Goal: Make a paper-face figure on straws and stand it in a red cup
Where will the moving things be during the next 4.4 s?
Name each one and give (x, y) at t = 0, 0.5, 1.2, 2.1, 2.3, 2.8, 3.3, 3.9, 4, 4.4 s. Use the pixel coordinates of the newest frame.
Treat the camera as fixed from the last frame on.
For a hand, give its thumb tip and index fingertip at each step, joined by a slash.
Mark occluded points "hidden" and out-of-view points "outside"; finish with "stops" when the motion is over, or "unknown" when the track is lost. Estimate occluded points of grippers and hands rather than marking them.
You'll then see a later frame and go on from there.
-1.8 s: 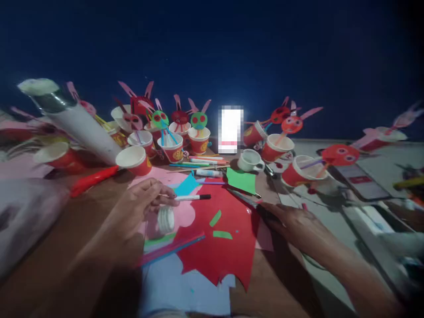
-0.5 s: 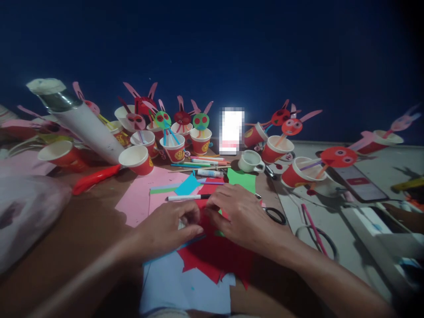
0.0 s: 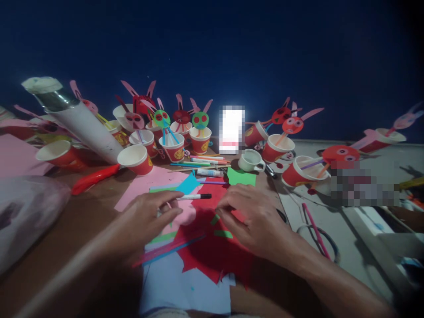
roll of clear tape: hidden hidden hidden (163, 235) (188, 243) (206, 224) (219, 204) (219, 206) (219, 206) (218, 203)
left hand: (183, 208)/(185, 198) (151, 192)/(152, 189) (156, 186)/(162, 188) (162, 198)/(170, 197) (193, 199)/(203, 201) (199, 185)/(207, 185) (208, 193)/(208, 202) (209, 205)/(206, 203) stops
right hand: (221, 209)/(222, 217) (235, 219)/(237, 228) (231, 228)/(235, 234) (234, 235)/(227, 192) (216, 253)/(220, 185) (211, 225)/(212, 182) (228, 206)/(238, 166) (227, 209)/(237, 173) (227, 209)/(237, 173) (226, 204)/(236, 170)

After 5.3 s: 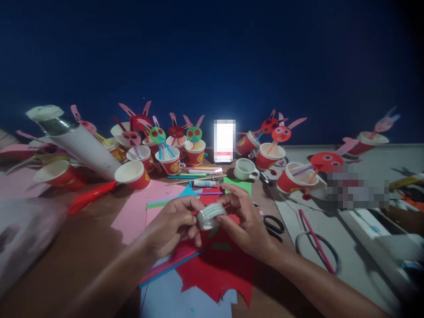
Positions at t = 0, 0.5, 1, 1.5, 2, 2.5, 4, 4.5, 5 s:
roll of clear tape: (211, 216) (212, 215) (213, 214) (213, 213) (214, 212) (213, 208) (211, 211) (212, 212) (214, 203)
left hand: (200, 221)/(202, 215) (204, 218)/(202, 212) (201, 216)/(200, 212) (203, 213)/(201, 214) (203, 214)/(201, 212) (200, 206)/(203, 204) (196, 208)/(201, 212) (194, 214)/(200, 218) (195, 214)/(201, 220)
right hand: (219, 215)/(223, 186) (219, 213)/(222, 186) (219, 213)/(223, 186) (219, 212)/(224, 186) (218, 210)/(223, 186) (219, 207)/(221, 186) (217, 207)/(219, 189) (216, 207)/(217, 193) (218, 200)/(220, 192)

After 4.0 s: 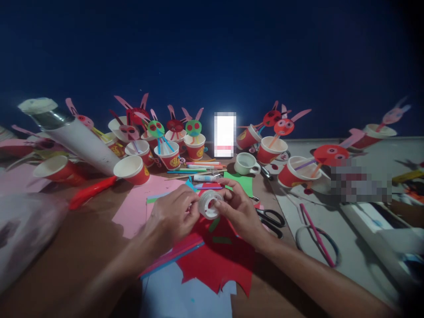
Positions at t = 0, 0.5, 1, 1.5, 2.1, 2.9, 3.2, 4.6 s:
roll of clear tape: (210, 205) (210, 206) (213, 198) (217, 191) (215, 193) (148, 193) (152, 192) (154, 192)
left hand: (195, 203)/(200, 206) (193, 208)/(199, 213) (194, 209)/(200, 215) (188, 197)/(199, 190) (213, 206)/(211, 200) (147, 198)/(144, 201) (156, 195)/(152, 199) (177, 209)/(173, 213)
right hand: (216, 201)/(219, 183) (215, 201)/(217, 188) (218, 194)/(220, 186) (222, 189)/(223, 182) (220, 190)/(223, 182) (213, 202)/(212, 191) (207, 210)/(205, 199) (196, 235)/(188, 217)

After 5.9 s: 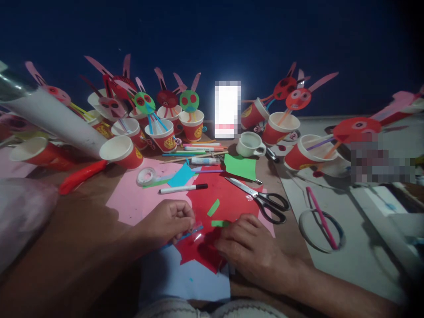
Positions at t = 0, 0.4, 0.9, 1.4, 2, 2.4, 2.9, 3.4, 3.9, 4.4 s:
left hand: (196, 221)/(190, 224) (197, 221)/(192, 222) (196, 217)/(192, 225) (195, 217)/(192, 226) (196, 215)/(194, 223) (195, 215)/(193, 225) (195, 217)/(194, 225) (196, 217)/(193, 222) (196, 216)/(194, 220) (184, 218)/(187, 223)
right hand: (225, 247)/(215, 246) (210, 240)/(202, 236) (207, 240)/(204, 242) (209, 244)/(203, 245) (207, 243)/(203, 244) (206, 244)/(201, 244) (205, 241)/(200, 242) stops

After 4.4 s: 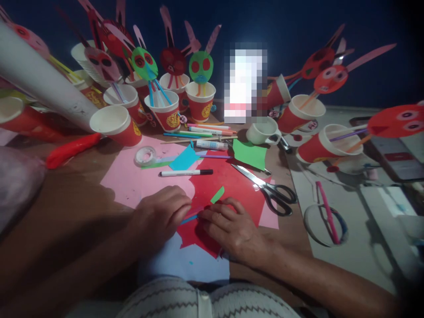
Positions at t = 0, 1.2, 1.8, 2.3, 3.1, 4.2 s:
pink and blue straws: (184, 220) (184, 220) (184, 220) (184, 220) (184, 220) (172, 227)
left hand: (186, 204)/(189, 209) (189, 222)/(200, 214) (190, 223)/(200, 215) (190, 222)/(200, 214) (183, 203)/(190, 201) (200, 199)/(197, 203)
right hand: (210, 227)/(202, 227) (215, 251)/(225, 246) (205, 254)/(209, 242) (206, 255)/(212, 245) (206, 253)/(211, 245) (209, 246)/(208, 243)

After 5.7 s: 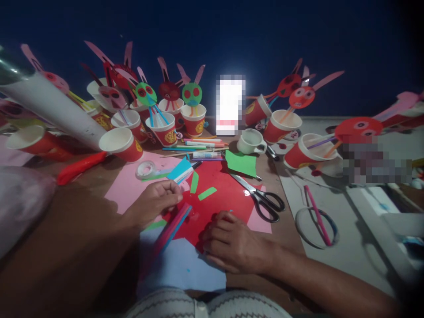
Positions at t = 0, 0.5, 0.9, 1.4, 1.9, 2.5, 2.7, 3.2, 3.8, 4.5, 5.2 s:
red paper face with green ears: (192, 203) (195, 190) (197, 180) (198, 178) (195, 173) (202, 174) (204, 176) (202, 176) (184, 162) (197, 172) (202, 166)
pink and blue straws: (168, 235) (181, 229) (183, 223) (186, 221) (187, 212) (194, 216) (196, 217) (193, 217) (177, 207) (190, 217) (198, 213)
left hand: (185, 196)/(178, 197) (186, 186)/(178, 188) (182, 173)/(181, 178) (192, 177)/(195, 180) (189, 168)/(185, 179) (197, 178)/(204, 183) (200, 181)/(210, 181) (194, 175)/(196, 186) (176, 159)/(178, 162) (188, 168)/(185, 174) (188, 172)/(189, 176)
right hand: (207, 258)/(204, 250) (211, 194)/(209, 196) (203, 182)/(210, 190) (203, 181)/(209, 188) (219, 171)/(218, 178) (207, 174)/(206, 174) (207, 174)/(208, 178) (213, 178)/(213, 184) (215, 172)/(214, 167) (204, 178)/(219, 191) (209, 171)/(223, 184)

